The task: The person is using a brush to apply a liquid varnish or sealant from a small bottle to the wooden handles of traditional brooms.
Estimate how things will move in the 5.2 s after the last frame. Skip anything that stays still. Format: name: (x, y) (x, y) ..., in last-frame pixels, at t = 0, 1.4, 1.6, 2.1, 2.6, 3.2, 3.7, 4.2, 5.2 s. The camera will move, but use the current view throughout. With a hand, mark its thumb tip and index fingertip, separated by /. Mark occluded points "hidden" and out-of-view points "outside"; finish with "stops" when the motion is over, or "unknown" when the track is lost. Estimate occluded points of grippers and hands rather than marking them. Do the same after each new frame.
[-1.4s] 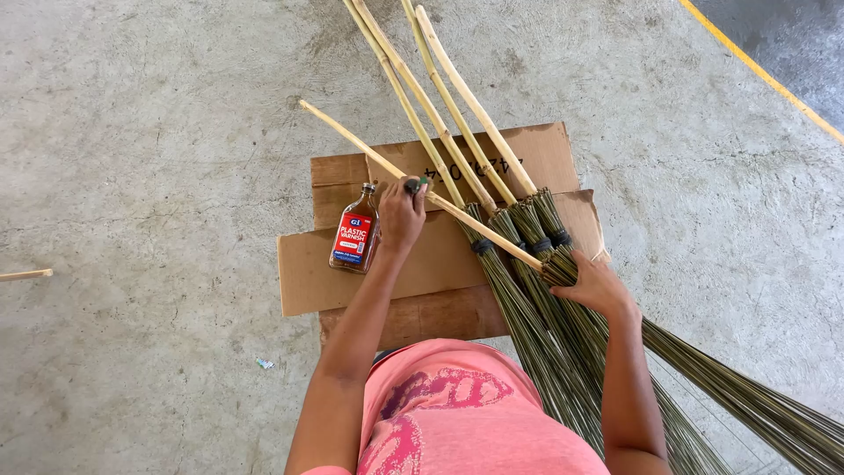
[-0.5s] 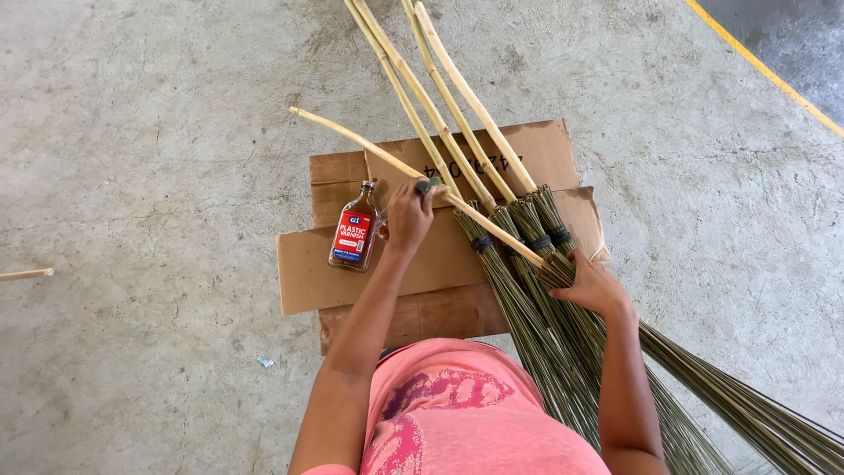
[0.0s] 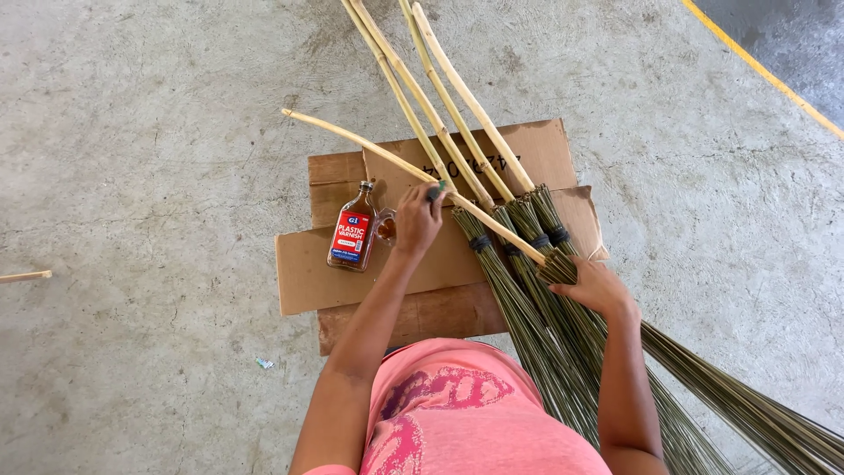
green and black paintbrush: (439, 191) (459, 201) (443, 191) (446, 190) (452, 196) (440, 193) (448, 200) (455, 202) (459, 208)
left hand: (444, 192)/(439, 190) (466, 196)/(455, 206) (453, 184)/(442, 194) (454, 185)/(443, 190) (461, 190)/(452, 194) (446, 187)/(436, 195) (452, 192)/(444, 201) (463, 195)/(451, 205) (464, 200)/(455, 211)
right hand: (550, 291)/(575, 259) (543, 303)/(567, 271) (547, 303)/(570, 271) (548, 304)/(570, 270) (552, 299)/(576, 258) (559, 305)/(571, 266) stops

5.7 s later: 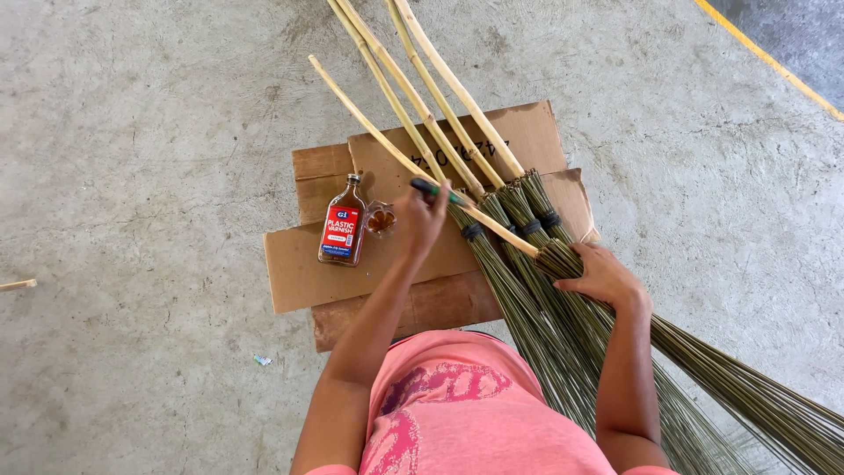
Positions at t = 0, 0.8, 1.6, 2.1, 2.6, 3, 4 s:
stick broom with wooden handle: (558, 260) (561, 259) (562, 265) (571, 269) (573, 271) (588, 276) (604, 301)
green and black paintbrush: (444, 194) (442, 188) (419, 177) (433, 179) (425, 168) (427, 157) (413, 141)
left hand: (448, 185)/(440, 199) (450, 182)/(438, 191) (432, 170)/(420, 180) (439, 170)/(428, 178) (430, 157)/(419, 165) (428, 145)/(418, 158) (422, 132)/(410, 141)
right hand: (557, 288)/(577, 243) (554, 291)/(580, 249) (552, 302)/(582, 246) (571, 293)/(580, 261) (579, 301)/(590, 255) (593, 309)/(599, 264) (594, 333)/(624, 291)

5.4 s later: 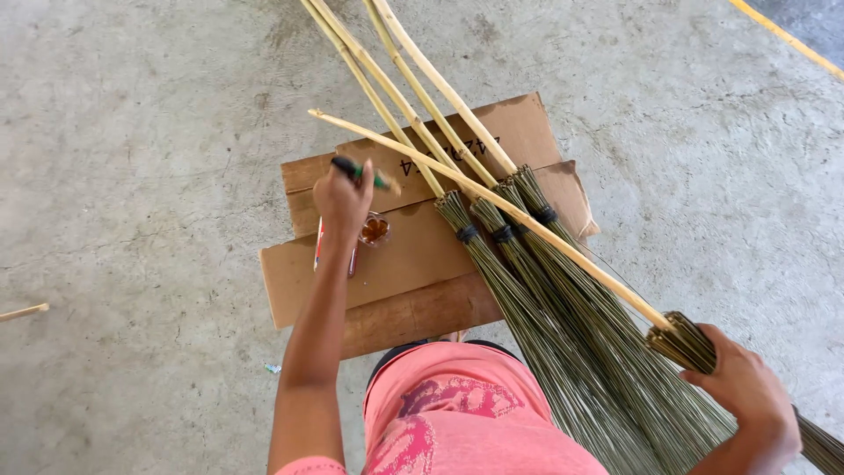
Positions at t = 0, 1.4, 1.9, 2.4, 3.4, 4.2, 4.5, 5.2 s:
stick broom with wooden handle: (682, 342) (584, 282) (574, 278) (566, 270) (571, 265) (572, 269) (571, 264) (568, 263)
green and black paintbrush: (367, 175) (360, 231) (349, 242) (409, 224) (462, 225) (452, 218) (483, 226) (447, 205)
left hand: (370, 163)/(359, 175) (363, 236)/(358, 231) (354, 243)/(348, 237) (401, 221)/(400, 223) (459, 223)/(456, 223) (454, 218)/(450, 219) (482, 226)/(479, 226) (450, 202)/(445, 205)
right hand: (683, 377)/(698, 336) (579, 312)/(599, 272) (569, 313)/(587, 260) (568, 301)/(583, 259) (573, 294)/(588, 250) (580, 299)/(585, 253) (583, 290)/(583, 251) (589, 296)/(588, 252)

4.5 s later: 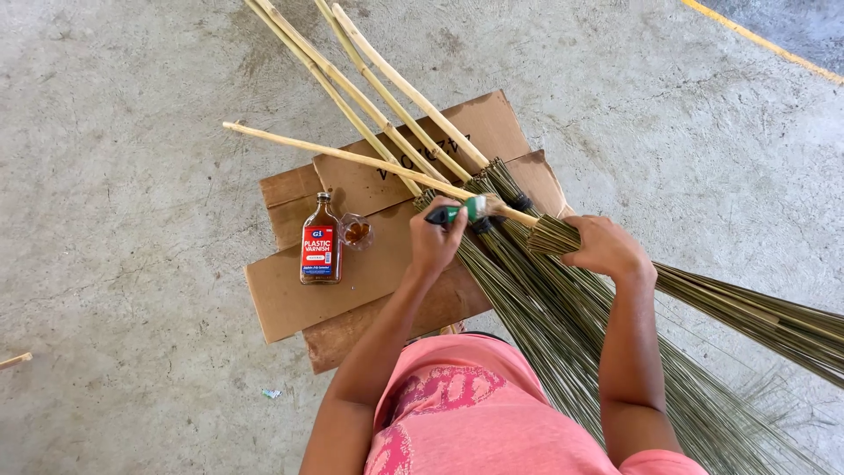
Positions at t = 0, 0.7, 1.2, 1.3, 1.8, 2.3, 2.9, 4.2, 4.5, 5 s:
stick broom with wooden handle: (554, 239) (551, 240) (521, 222) stops
green and black paintbrush: (466, 210) (430, 193) (415, 178) (406, 174) (404, 179) (402, 180) (412, 184) (453, 203) (409, 188) (405, 187)
left hand: (465, 209)/(462, 210) (432, 190)/(428, 193) (420, 172)/(417, 179) (408, 165)/(403, 174) (409, 173)/(402, 179) (405, 170)/(398, 177) (419, 176)/(410, 180) (462, 193)/(450, 204) (415, 181)/(407, 187) (411, 179)/(405, 186)
right hand: (567, 262)/(564, 225) (574, 269)/(570, 228) (531, 249)/(540, 213) (529, 250)/(542, 195) (544, 246)/(539, 192) (533, 249)/(542, 207) (551, 240)/(546, 213) (531, 251)/(541, 216) (538, 256)/(543, 222) (550, 245)/(545, 213)

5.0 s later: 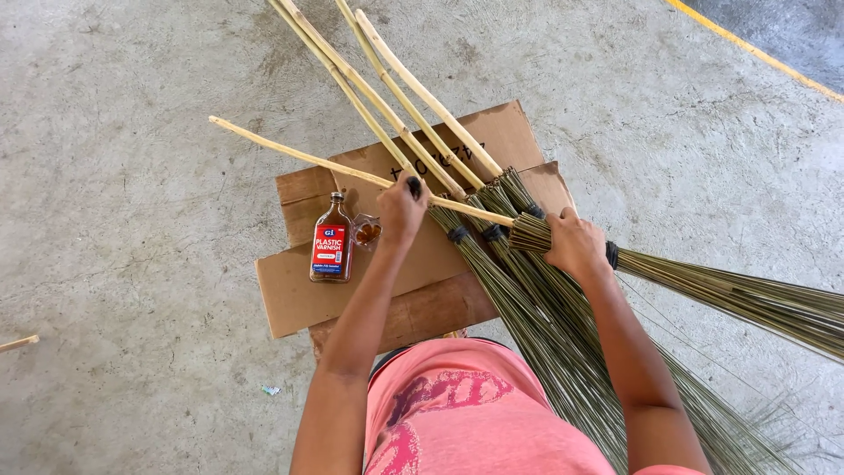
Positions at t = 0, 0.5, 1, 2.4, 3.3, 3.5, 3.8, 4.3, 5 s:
green and black paintbrush: (417, 189) (433, 187) (427, 191) (481, 211) (486, 207) (464, 195) (460, 194) (434, 196) (462, 210)
left hand: (423, 181)/(417, 188) (442, 181)/(433, 185) (439, 186)/(431, 193) (492, 202)/(479, 212) (494, 199)/(480, 208) (480, 191)/(465, 201) (471, 204)/(468, 194) (430, 191)/(432, 195) (467, 213)/(469, 212)

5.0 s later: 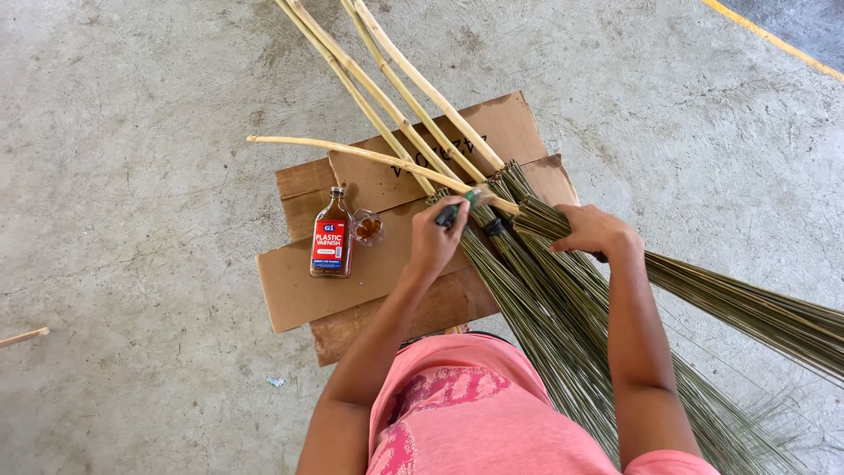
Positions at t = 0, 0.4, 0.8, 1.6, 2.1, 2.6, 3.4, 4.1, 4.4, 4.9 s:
green and black paintbrush: (463, 205) (467, 206) (472, 210) (486, 215) (470, 206) (468, 210) (476, 207) (483, 214) stops
left hand: (468, 208)/(470, 206) (473, 210)/(473, 207) (480, 210)/(479, 209) (492, 211)/(490, 207) (482, 208)/(480, 205) (479, 207)/(475, 207) (478, 204)/(475, 201) (487, 211)/(488, 210) stops
right hand: (551, 253)/(556, 216) (552, 254)/(555, 218) (553, 254)/(556, 222) (551, 254)/(555, 224) (554, 254)/(556, 218) (553, 254)/(557, 227) (557, 244)/(565, 207) (555, 230)/(561, 213) (555, 256)/(560, 217) (556, 250)/(560, 226)

